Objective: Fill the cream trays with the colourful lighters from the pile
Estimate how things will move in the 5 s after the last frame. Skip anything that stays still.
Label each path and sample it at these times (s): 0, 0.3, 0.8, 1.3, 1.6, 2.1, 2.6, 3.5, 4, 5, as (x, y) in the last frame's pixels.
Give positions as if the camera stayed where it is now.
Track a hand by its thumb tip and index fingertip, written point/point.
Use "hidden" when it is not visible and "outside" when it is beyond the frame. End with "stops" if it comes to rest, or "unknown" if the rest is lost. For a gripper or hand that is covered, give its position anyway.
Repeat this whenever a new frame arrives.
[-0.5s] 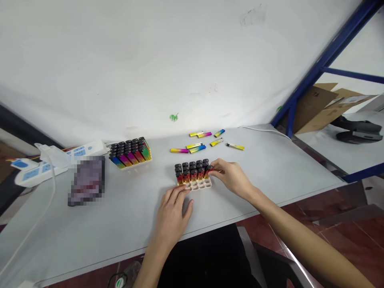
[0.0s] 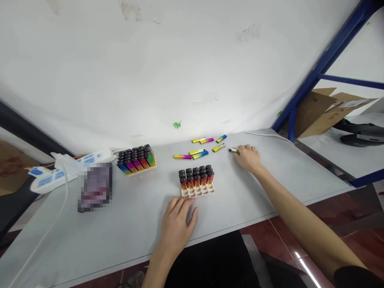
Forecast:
yellow and silver lighter: (235, 150) (234, 153) (217, 155) (223, 158) (223, 155) (223, 155) (224, 154) (225, 158) (226, 158) (203, 180)
left hand: (194, 209)/(197, 203) (194, 210)/(197, 203) (192, 210)/(196, 202) (192, 210)/(196, 203) (192, 209)/(196, 203) (192, 209)/(196, 203) (193, 209)/(196, 203) (186, 202)/(185, 196) (190, 198)/(191, 200) (188, 202)/(191, 199)
right hand: (236, 153)/(238, 150) (233, 155)/(236, 154) (216, 156)/(217, 151) (220, 158)/(220, 154) (220, 159)/(215, 153) (221, 151)/(216, 155) (219, 153)/(221, 160) (225, 150)/(227, 164) (226, 149)/(229, 163) (206, 182)/(206, 174)

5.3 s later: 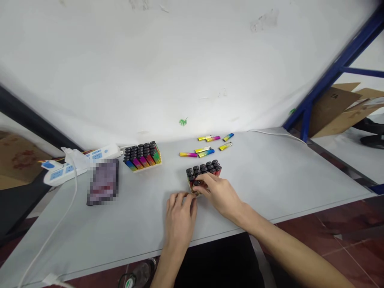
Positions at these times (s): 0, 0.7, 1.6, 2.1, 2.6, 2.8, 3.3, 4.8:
yellow and silver lighter: (225, 146) (225, 146) (229, 148) (228, 152) (228, 153) (228, 153) (226, 154) (223, 156)
right hand: (195, 186)/(195, 182) (225, 141)/(231, 144) (229, 144)/(222, 147) (228, 145)/(231, 159) (229, 145)/(231, 158) (228, 147)/(231, 158) (227, 144)/(223, 158) (225, 146)/(219, 159)

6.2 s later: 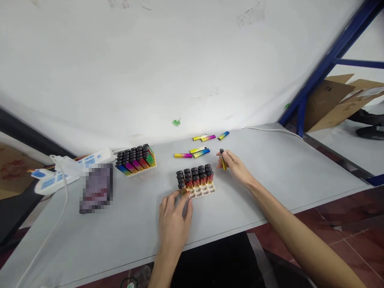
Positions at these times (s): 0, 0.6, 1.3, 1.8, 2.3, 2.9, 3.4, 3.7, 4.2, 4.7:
yellow and silver lighter: (223, 159) (191, 187) stops
yellow and silver lighter: (197, 150) (197, 150) (197, 150) (198, 150) (212, 143) (219, 151) (221, 155) (222, 155) (220, 154) (217, 156)
right hand: (223, 152)/(217, 158) (199, 192)/(192, 184) (188, 188)/(194, 184) (204, 146)/(203, 148) (216, 135)/(217, 138) (216, 149)/(213, 146) (220, 147)/(225, 161) (221, 146)/(225, 160) (221, 146)/(223, 160) (216, 148)/(217, 163)

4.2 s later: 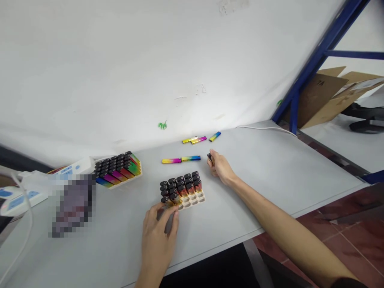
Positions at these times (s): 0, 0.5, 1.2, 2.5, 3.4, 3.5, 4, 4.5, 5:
yellow and silver lighter: (211, 158) (207, 161) (207, 161) (186, 194) (184, 197) stops
yellow and silver lighter: (189, 140) (189, 140) (189, 140) (189, 140) (188, 139) (187, 138) (204, 153) (206, 153) (205, 161)
right hand: (210, 150)/(214, 165) (205, 153)/(207, 169) (206, 152)/(203, 168) (185, 198)/(187, 189) (189, 142)/(189, 139) (188, 141)/(188, 137) (202, 148)/(200, 151) (207, 151)/(200, 155) (204, 151)/(201, 165)

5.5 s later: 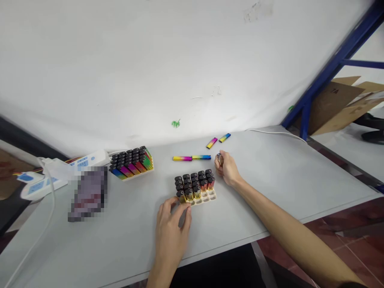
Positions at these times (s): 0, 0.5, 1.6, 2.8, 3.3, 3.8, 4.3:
yellow and silver lighter: (220, 159) (220, 159) (207, 188) (204, 191) stops
blue and yellow lighter: (202, 158) (202, 158) hidden (217, 158) stops
right hand: (220, 150)/(221, 166) (221, 149)/(221, 164) (208, 190)/(210, 185) (215, 149)/(211, 157) (214, 151)/(211, 154) (218, 151)/(221, 165) (217, 151)/(220, 165)

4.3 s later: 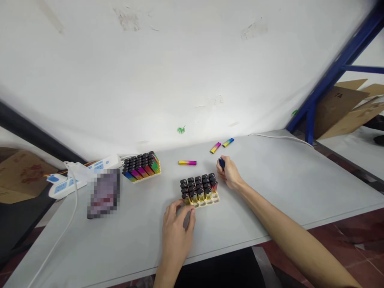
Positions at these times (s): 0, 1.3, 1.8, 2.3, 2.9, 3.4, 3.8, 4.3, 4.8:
blue and yellow lighter: (221, 163) (217, 191) stops
magenta and yellow lighter: (215, 147) (215, 147) (215, 147) (215, 147) (217, 152) (222, 159) (228, 164) stops
left hand: (191, 212)/(195, 208) (194, 220)/(195, 207) (194, 223)/(194, 209) (191, 222)/(191, 211) stops
right hand: (221, 156)/(224, 169) (218, 191)/(221, 188) (219, 190)/(222, 190) (221, 163)/(219, 157) (219, 155)/(217, 153) (219, 160)/(215, 159) (227, 156)/(228, 169) (227, 155)/(229, 168) (229, 154)/(220, 164)

